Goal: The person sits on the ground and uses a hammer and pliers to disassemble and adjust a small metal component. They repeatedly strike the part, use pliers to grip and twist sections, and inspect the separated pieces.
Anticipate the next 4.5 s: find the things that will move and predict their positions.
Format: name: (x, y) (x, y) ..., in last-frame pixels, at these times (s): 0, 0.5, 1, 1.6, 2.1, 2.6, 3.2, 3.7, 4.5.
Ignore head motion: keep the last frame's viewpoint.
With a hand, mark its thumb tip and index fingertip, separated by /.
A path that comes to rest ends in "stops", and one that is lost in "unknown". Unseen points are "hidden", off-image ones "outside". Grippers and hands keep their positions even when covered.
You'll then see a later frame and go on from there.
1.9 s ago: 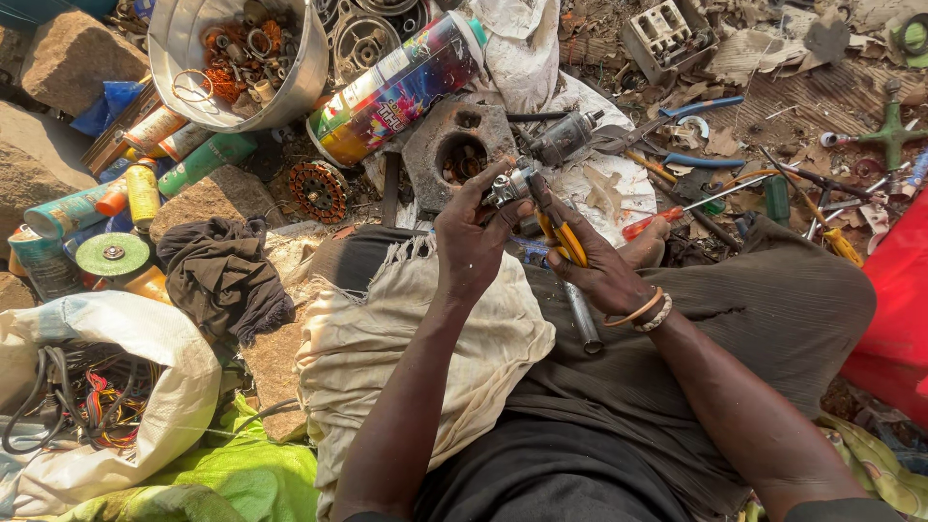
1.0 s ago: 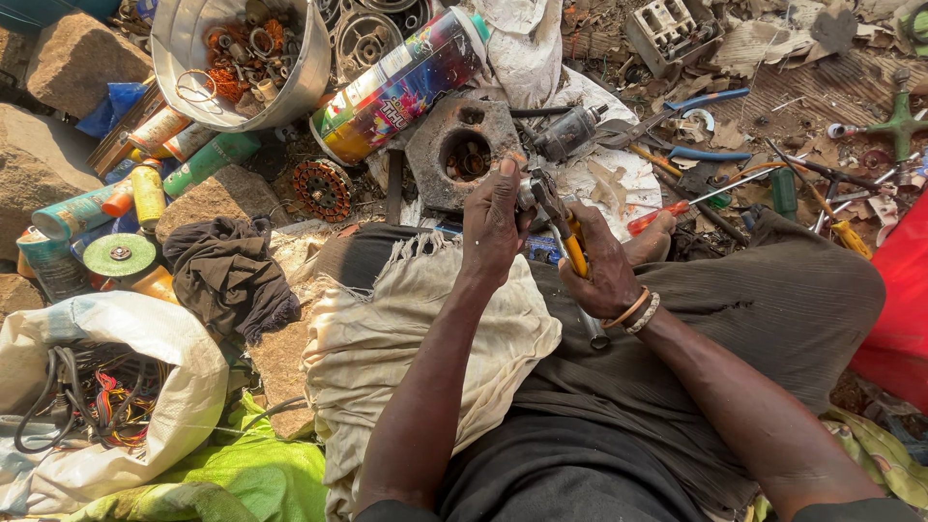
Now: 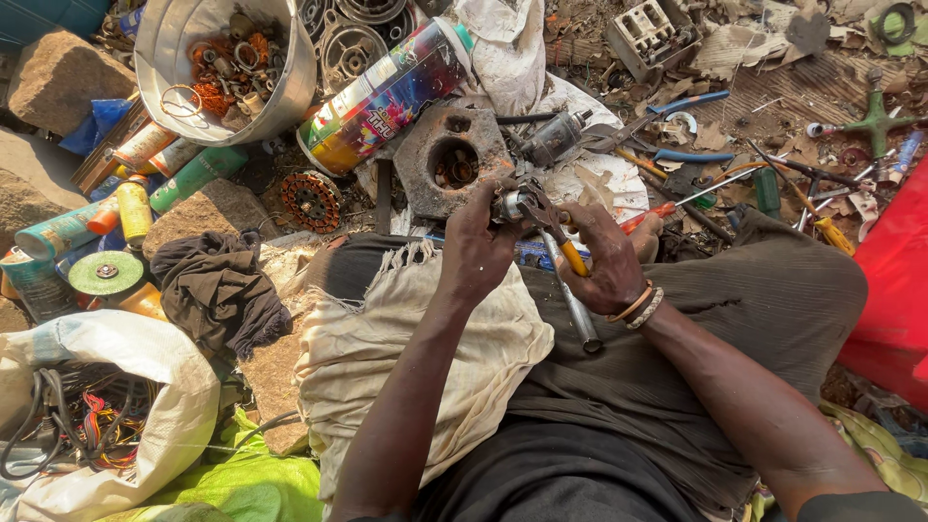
yellow-handled pliers: (558, 235) (556, 234) (555, 232) (570, 259) (543, 234) (546, 258) (549, 245) (560, 267) (564, 265)
small silver metal fitting: (512, 206) (514, 201) (518, 202) (517, 249) (508, 202) (504, 233) (515, 216) (515, 254) (516, 249)
small dark metal cylinder: (497, 209) (499, 209) (499, 230) (499, 253) hidden hidden hidden hidden hidden
left hand: (525, 217)/(518, 185) (524, 214)/(519, 184) (495, 188)/(512, 214) (498, 205)/(516, 242) (503, 194)/(487, 176) (511, 251)/(497, 242) (522, 234)/(502, 188) (510, 287)/(507, 266) (512, 276)/(510, 257)
right hand: (565, 257)/(563, 200) (552, 276)/(558, 215) (550, 277)/(564, 218) (569, 260)/(568, 214) (543, 277)/(547, 219) (544, 277)/(542, 226) (550, 265)/(552, 209) (556, 273)/(550, 231) (559, 268)/(556, 222)

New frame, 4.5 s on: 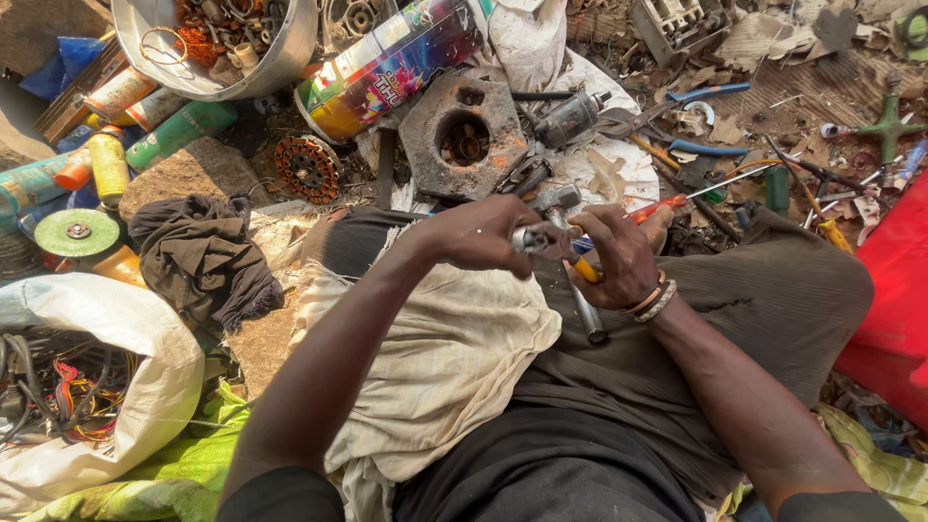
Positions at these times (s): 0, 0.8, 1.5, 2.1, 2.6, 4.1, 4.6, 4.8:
yellow-handled pliers: (576, 260) (589, 261) (580, 239) (623, 209) (586, 215) (585, 210) (580, 229) (583, 224)
small silver metal fitting: (528, 239) (538, 253) (544, 206) (591, 175) (562, 174) (507, 197) (463, 177) (449, 171)
small dark metal cylinder: hidden hidden hidden (517, 232) (523, 194) (479, 214) (234, 445) outside
left hand: (523, 267)/(521, 247) (539, 292)/(535, 267) (546, 225)/(529, 190) (538, 264)/(529, 246) (569, 203)/(551, 158) (522, 225)/(502, 186) outside/(137, 504) (174, 512)/(129, 477)
right hand: (569, 261)/(573, 215) (575, 256)/(585, 214) (570, 253)/(576, 202) (599, 228)/(619, 186) (569, 263)/(566, 215) (592, 206)/(597, 185) (581, 230)/(586, 206) (584, 226)/(588, 200)

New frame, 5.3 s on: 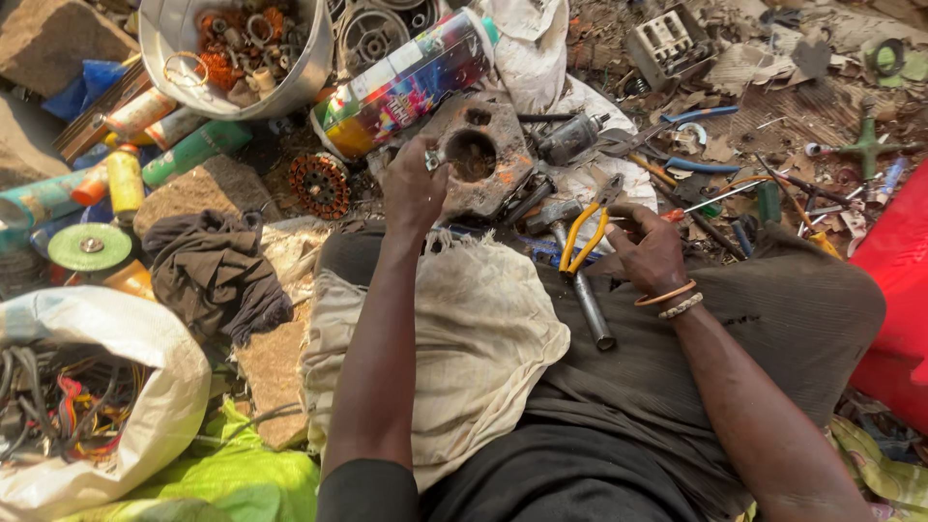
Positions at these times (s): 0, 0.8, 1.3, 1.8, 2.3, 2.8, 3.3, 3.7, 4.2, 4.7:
small silver metal fitting: (432, 160) (436, 166) (435, 165) (445, 167) (449, 168) (449, 182) (458, 173) (542, 186) (560, 181) (555, 183)
left hand: (455, 162)/(437, 134) (455, 163)/(437, 146) (454, 159)/(436, 144) (462, 166)/(445, 148) (465, 166)/(452, 151) (451, 184)/(445, 168) (459, 196)/(445, 162) (535, 210)/(529, 179) (548, 194)/(545, 177) (525, 176)/(534, 184)
right hand: (610, 223)/(613, 203) (643, 67)/(646, 66) (616, 146)/(621, 130) (658, 91)/(657, 91) (649, 96)/(656, 90) (355, 281)/(342, 278) (499, 204)/(498, 180) (541, 208)/(546, 171) (556, 200)/(565, 166) (556, 200)/(565, 169)

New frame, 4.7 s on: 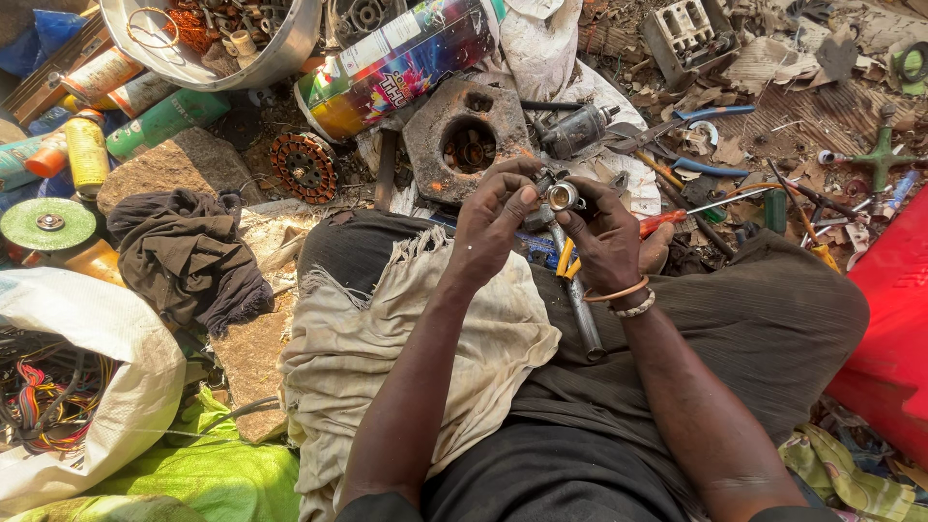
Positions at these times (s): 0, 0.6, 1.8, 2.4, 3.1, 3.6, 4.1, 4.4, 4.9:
small silver metal fitting: (561, 196) (558, 178) (484, 184) (464, 187) (467, 191) (351, 199) (357, 175) (363, 187) (398, 163)
flat dark metal file: (386, 170) (386, 170) (386, 170) (386, 170) (386, 170) (386, 170) (364, 188) (360, 74) (434, 191)
left hand: (530, 188)/(538, 196) (445, 173)/(435, 159) (480, 176)/(488, 169) (443, 166)/(471, 170) (446, 173)/(468, 164) (314, 199)/(346, 177) (327, 178)/(353, 150) (337, 184)/(364, 172) (409, 166)/(409, 147)
right hand: (561, 212)/(570, 179) (548, 199)/(563, 167) (509, 216)/(501, 208) (701, 164)/(710, 167) (550, 202)/(557, 181) (387, 212)/(374, 197) (390, 201)/(354, 176) (372, 107)/(377, 83) (446, 218)/(459, 173)

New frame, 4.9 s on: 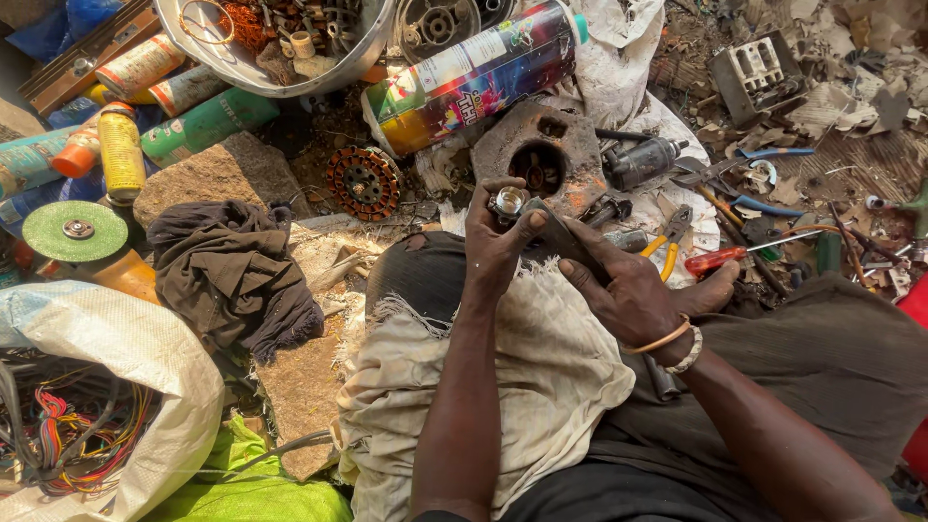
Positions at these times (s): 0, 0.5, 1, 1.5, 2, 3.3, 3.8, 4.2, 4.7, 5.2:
yellow-handled pliers: (667, 242) (667, 242) (693, 242) (729, 166) stops
metal-handled hammer: (645, 322) (645, 322) (645, 322) (638, 305) (666, 246) (703, 226) (668, 229) (671, 232) (636, 231) (673, 306)
small silver metal fitting: (509, 203) (553, 208) (576, 205) (580, 200) (578, 197) (582, 202) (585, 204) (585, 202) (581, 201) (641, 200)
flat dark metal file: (567, 244) (730, 184) (774, 207) stops
left hand: (528, 210)/(517, 186) (573, 222)/(557, 194) (588, 224)/(577, 191) (585, 216)/(575, 182) (583, 220)/(571, 182) (590, 224)/(573, 186) (593, 227)/(575, 187) (593, 226)/(574, 186) (594, 226)/(574, 187) (648, 232)/(633, 182)
right hand: (562, 268)/(571, 218) (708, 208)/(726, 180) (646, 278)/(666, 262) (621, 300)/(641, 286) (647, 279)/(675, 241) (660, 248)/(690, 211) (644, 246)/(673, 210) (645, 245)/(675, 211) (634, 242)/(662, 204) (668, 270)/(675, 254)

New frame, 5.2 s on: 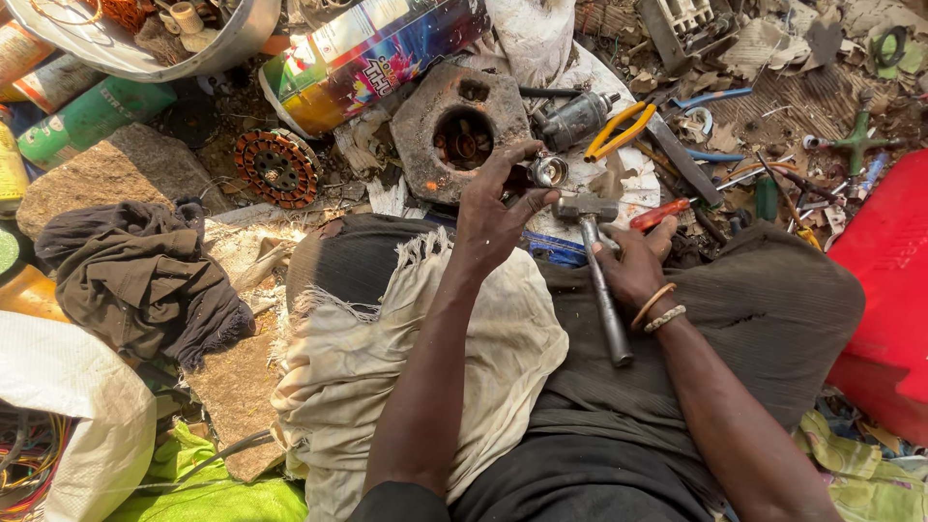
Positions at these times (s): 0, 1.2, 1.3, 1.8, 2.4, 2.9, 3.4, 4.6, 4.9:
metal-handled hammer: (599, 273) (590, 294) stops
small silver metal fitting: (548, 171) (617, 248) (618, 250) (618, 249) (627, 241) (648, 242) (639, 247) (632, 285) (649, 280)
left hand: (557, 204)/(539, 152) (614, 291)/(612, 206) (614, 293)/(613, 208) (612, 293)/(617, 207) (616, 267)/(607, 246) (563, 221)/(565, 224) (568, 227)/(570, 212) (91, 142)/outside (386, 294)/(268, 284)
right hand: (592, 237)/(599, 220) (623, 279)/(641, 233) (624, 279)/(642, 240) (626, 278)/(645, 249) (622, 266)/(649, 226) (648, 266)/(669, 222) (642, 274)/(662, 226) (633, 295)/(643, 246) (658, 309)/(657, 259)

